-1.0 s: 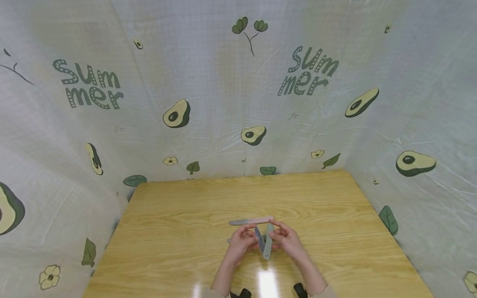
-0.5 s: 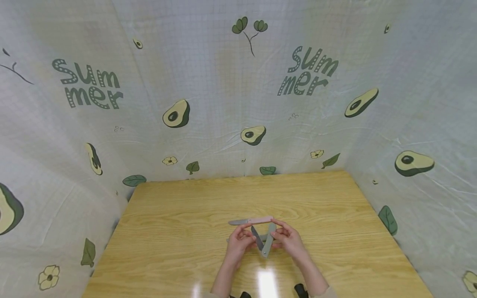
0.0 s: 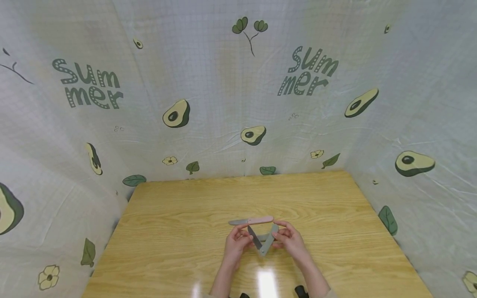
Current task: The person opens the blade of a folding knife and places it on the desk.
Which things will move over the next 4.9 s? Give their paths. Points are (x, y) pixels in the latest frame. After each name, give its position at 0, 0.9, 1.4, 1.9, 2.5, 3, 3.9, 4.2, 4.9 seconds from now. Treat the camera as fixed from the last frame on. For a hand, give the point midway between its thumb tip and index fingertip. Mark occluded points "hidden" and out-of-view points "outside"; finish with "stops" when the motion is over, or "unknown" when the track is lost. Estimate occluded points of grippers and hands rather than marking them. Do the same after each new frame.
green folding knife: (264, 250) (263, 245) (263, 239) (262, 234) (261, 231) (260, 229) (260, 228) (258, 229) (255, 239)
left hand: (252, 235) (247, 232) (245, 229) (243, 229) (240, 228) (239, 230) (237, 233) (236, 235) (230, 247)
right hand: (276, 231) (280, 230) (283, 228) (285, 227) (286, 226) (287, 227) (285, 227) (285, 228) (284, 243)

